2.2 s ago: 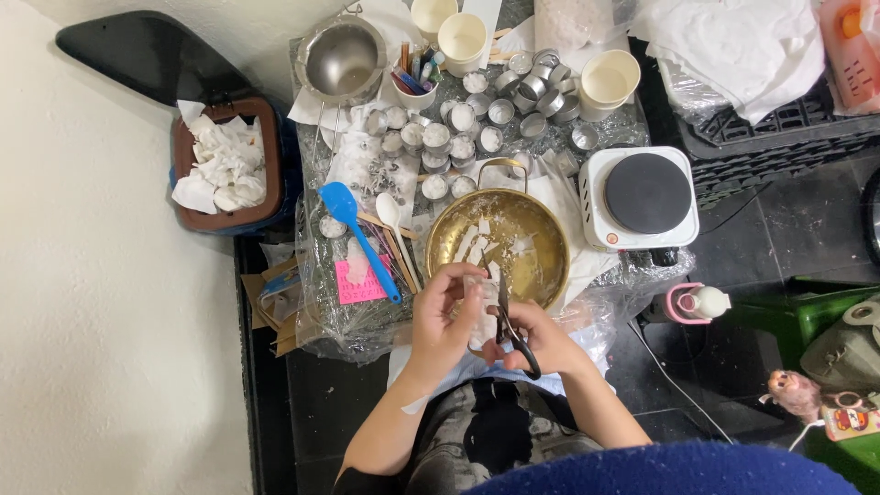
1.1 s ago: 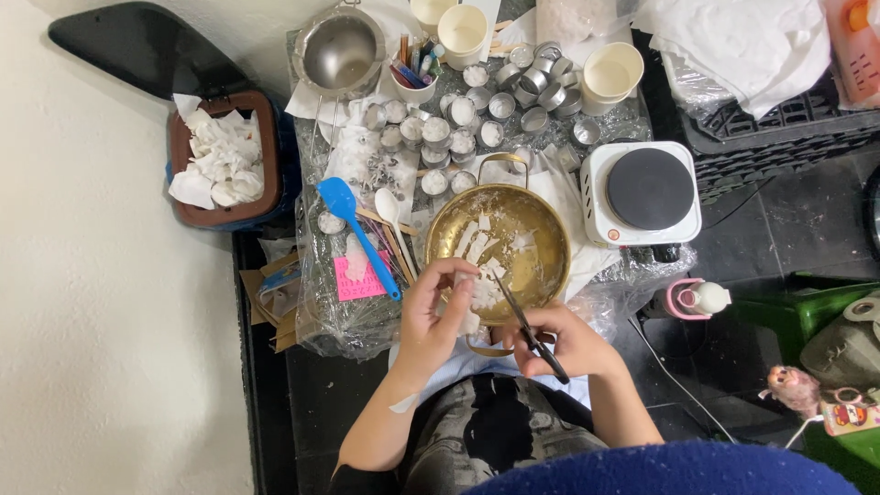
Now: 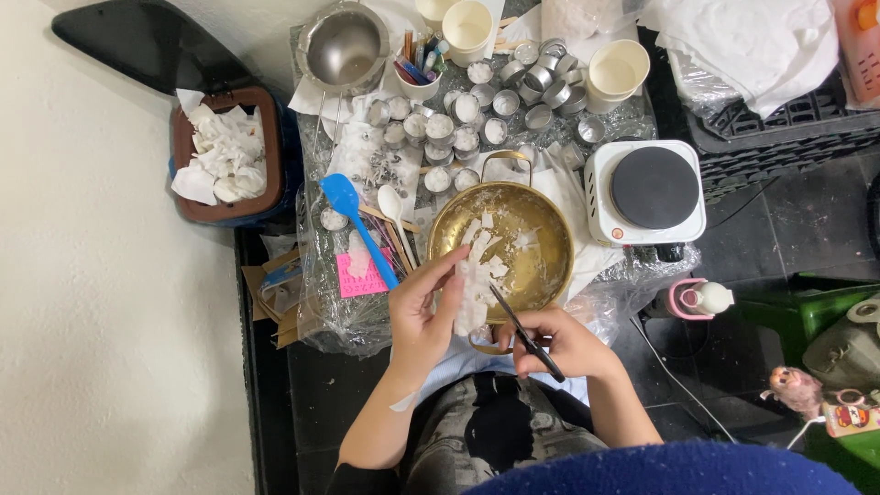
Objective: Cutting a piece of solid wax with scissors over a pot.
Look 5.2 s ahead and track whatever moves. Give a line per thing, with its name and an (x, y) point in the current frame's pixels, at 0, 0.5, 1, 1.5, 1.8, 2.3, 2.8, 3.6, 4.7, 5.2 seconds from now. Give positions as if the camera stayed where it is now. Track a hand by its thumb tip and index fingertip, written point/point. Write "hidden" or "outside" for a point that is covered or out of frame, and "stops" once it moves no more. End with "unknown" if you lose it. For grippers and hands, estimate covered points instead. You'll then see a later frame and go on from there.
black-handled scissors: (521, 330) (520, 323) (518, 332) (519, 334) (519, 333) (516, 333) (515, 330) (516, 329) (577, 269) (575, 268)
narrow white wax piece: (473, 292) (470, 282) (455, 275) (456, 275) (458, 275) (451, 275) (454, 275) (458, 275) (491, 216) (491, 216)
wide embossed white wax slab: (359, 253) (359, 253) (359, 253) (359, 253) (359, 253) (359, 253) (359, 253) (359, 253) (359, 249) (405, 244)
left hand: (463, 281)/(462, 250) (466, 287)/(452, 242) (456, 281)/(432, 241) (451, 280)/(436, 240) (447, 278)/(439, 242) (439, 278)/(429, 245) (437, 278)/(433, 248) (444, 279)/(426, 242) (369, 255)/(347, 245) (392, 253)/(384, 242)
right hand: (518, 371)/(508, 349) (522, 369)/(507, 346) (514, 373)/(507, 354) (518, 376)/(511, 360) (517, 373)/(510, 358) (514, 376)/(507, 352) (513, 375)/(507, 350) (514, 372)/(505, 349) (551, 287)/(543, 278) (544, 286)/(541, 275)

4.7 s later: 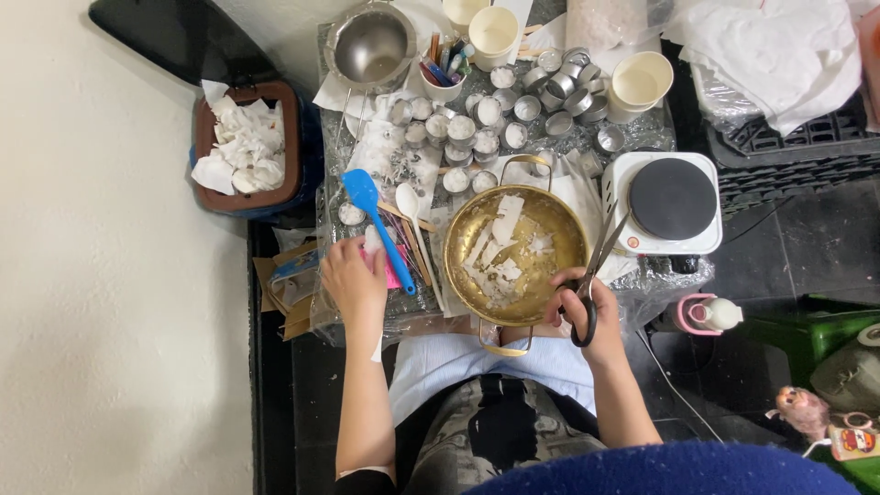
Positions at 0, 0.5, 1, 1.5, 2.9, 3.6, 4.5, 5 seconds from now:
black-handled scissors: (590, 275) (588, 274) (593, 263) (570, 255) (595, 264) (597, 273) stops
wide embossed white wax slab: (373, 243) (421, 241) (521, 256) (518, 270) stops
left hand: (382, 250)/(361, 239) (407, 249)/(399, 238) (515, 276)/(516, 246) (496, 257)/(510, 244) (505, 284)/(493, 271) (501, 283)/(483, 282) (501, 284)/(487, 280) (498, 284)/(495, 276)
right hand: (563, 291)/(555, 283) (556, 291)/(554, 280) (535, 274)/(559, 262) (536, 275)/(544, 243) (538, 282)/(559, 261) (539, 286)/(561, 266) (554, 282)/(557, 275) (559, 281)/(560, 283)

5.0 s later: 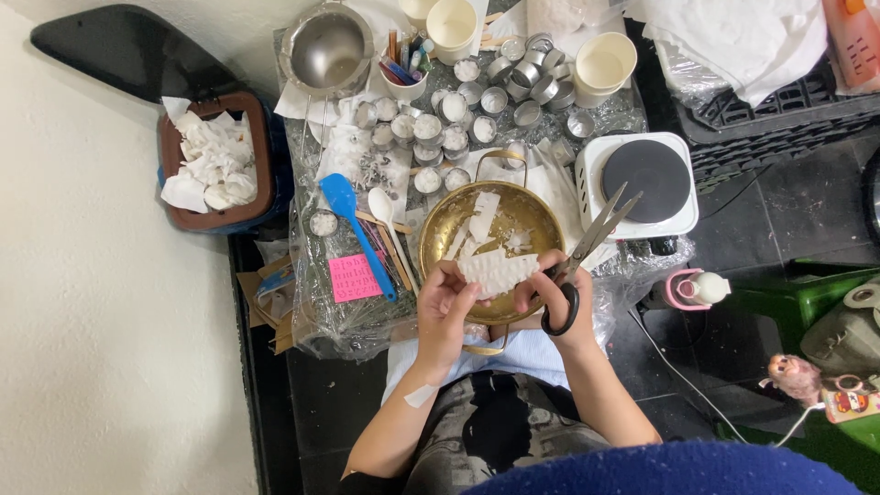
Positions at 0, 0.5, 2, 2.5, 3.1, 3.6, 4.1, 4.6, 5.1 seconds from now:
black-handled scissors: (573, 263) (574, 266) (555, 274) (506, 310) (512, 318) (509, 318) (512, 319) (524, 316) (518, 333)
wide embossed white wax slab: (498, 271) (500, 271) (483, 277) (464, 273) (466, 277) (465, 283) (464, 287) (446, 266) (445, 257)
left hand: (475, 285)/(472, 276) (467, 290)/(473, 275) (474, 289)/(469, 262) (471, 285)/(463, 264) (474, 291)/(467, 273) (474, 300)/(466, 274) (476, 303)/(468, 276) (457, 282)/(432, 248) (456, 284)/(435, 243)
right hand: (537, 275)/(538, 277) (537, 274)/(543, 281) (519, 296)/(521, 288) (498, 356)/(496, 336) (529, 366)/(510, 355) (520, 369)/(506, 360) (509, 375)/(512, 354) (533, 358)/(524, 350) (521, 379)/(526, 366)

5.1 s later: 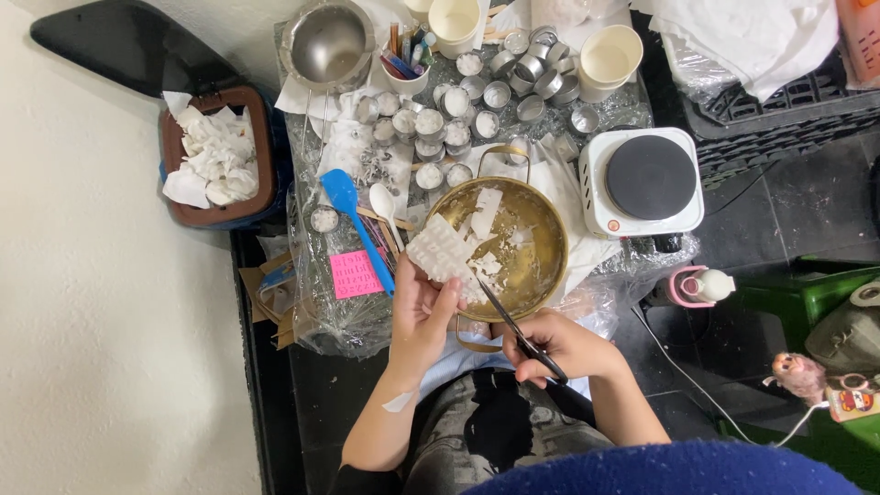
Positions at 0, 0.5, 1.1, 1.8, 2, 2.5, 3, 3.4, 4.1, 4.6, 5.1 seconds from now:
black-handled scissors: (518, 333) (517, 336) (518, 337) (524, 345) (529, 349) (529, 345) (530, 337) (532, 335) (533, 337) (533, 336) (531, 320)
wide embossed white wax slab: (445, 256) (449, 256) (455, 252) (482, 264) (497, 273) (504, 271) (502, 260) (507, 257) (519, 269) (512, 267) (460, 230)
left hand: (456, 283)/(435, 242) (460, 286)/(441, 245) (460, 286)/(449, 249) (467, 293)/(471, 272) (476, 298)/(478, 278) (481, 294)/(484, 279) (486, 283)/(489, 271) (484, 298)/(475, 259) (489, 303)/(483, 266) (486, 305)/(478, 266) (455, 275)/(436, 257)
right hand: (521, 378)/(526, 365) (512, 380)/(530, 366) (525, 395)/(527, 368) (533, 394)/(539, 378) (536, 392)/(547, 380) (532, 386)/(548, 378) (528, 376)/(547, 365) (533, 379)/(544, 363) (534, 383)/(544, 364) (529, 379)/(540, 362) (520, 369)/(511, 326)

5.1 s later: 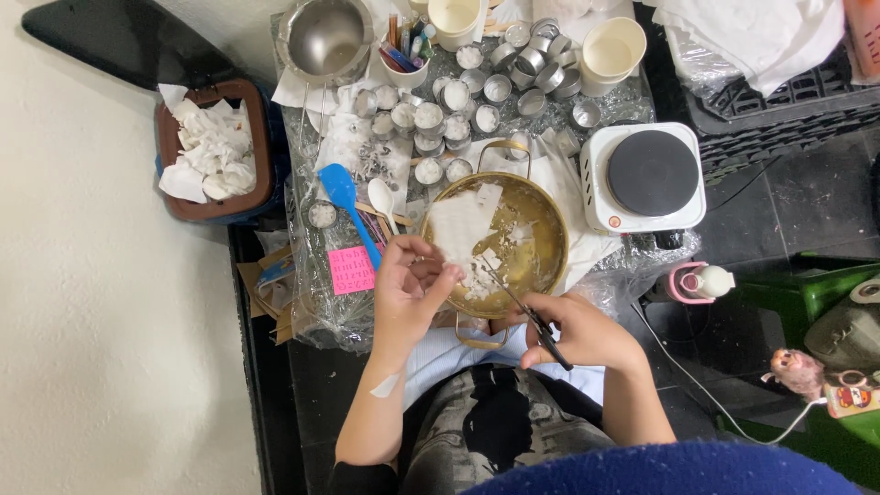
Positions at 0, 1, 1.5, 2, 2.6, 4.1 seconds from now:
wide embossed white wax slab: (461, 226) (448, 234) stops
left hand: (455, 271)/(435, 252) (467, 280)/(460, 256) (463, 278)/(458, 271) (455, 275)/(456, 265) (466, 274)/(466, 264) (465, 274)/(464, 270)
right hand: (519, 366)/(510, 322) (507, 358)/(524, 333) (508, 358)/(524, 336) (508, 364)/(519, 338) (511, 363)/(524, 334) (516, 368)/(527, 342)

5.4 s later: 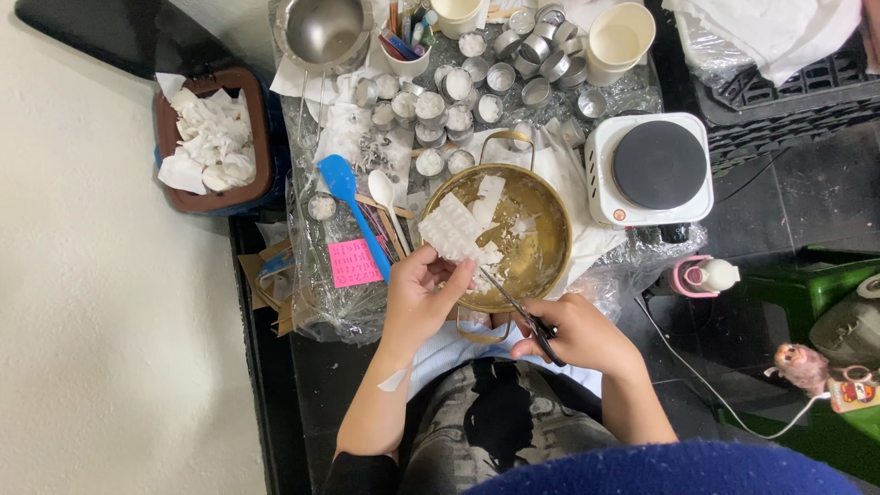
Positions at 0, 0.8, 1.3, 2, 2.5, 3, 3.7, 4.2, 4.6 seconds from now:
black-handled scissors: (525, 315) (582, 262) (589, 254) (586, 260) (509, 321) (510, 321) (506, 315) (503, 321) (501, 324)
wide embossed white wax slab: (451, 230) (491, 247) (461, 232) (524, 254) stops
left hand: (473, 267)/(471, 253) (504, 285)/(503, 274) (477, 261)/(471, 256) (516, 296)/(514, 281) (495, 292)/(490, 275) (507, 295)/(499, 287) (504, 292)/(495, 288) (484, 283)/(479, 270) (475, 284)/(474, 272)
right hand: (511, 357)/(529, 332) (521, 283)/(555, 270) (530, 270)/(563, 262) (530, 283)/(555, 268) (515, 375)/(499, 344) (520, 378)/(498, 350) (509, 373)/(503, 345) (515, 376)/(504, 356) (501, 384)/(506, 358)

